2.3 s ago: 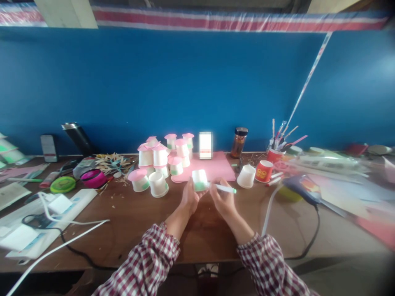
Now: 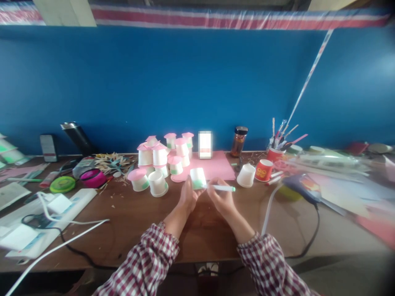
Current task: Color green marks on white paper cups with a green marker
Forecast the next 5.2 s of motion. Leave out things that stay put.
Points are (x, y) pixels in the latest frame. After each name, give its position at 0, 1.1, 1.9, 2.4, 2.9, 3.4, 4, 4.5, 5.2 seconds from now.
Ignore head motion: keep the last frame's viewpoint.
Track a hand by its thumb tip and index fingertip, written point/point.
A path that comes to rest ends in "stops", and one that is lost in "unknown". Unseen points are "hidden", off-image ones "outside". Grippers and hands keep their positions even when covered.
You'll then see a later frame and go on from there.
white paper cup with green marks: (198, 178) (197, 179) (199, 178) (201, 179) (200, 179) (204, 183) stops
green marker with white barrel: (222, 187) (222, 184) (225, 183) (226, 183) stops
left hand: (191, 173)/(197, 173) (189, 173)/(196, 174) (191, 173)/(197, 174) (193, 174)/(200, 174) (192, 174)/(200, 176) (197, 174)/(208, 177) stops
right hand: (209, 186)/(209, 188) (209, 183)/(210, 188) (211, 183)/(212, 186) (212, 182)/(213, 186) (218, 177)/(217, 181) (216, 181)/(215, 183) stops

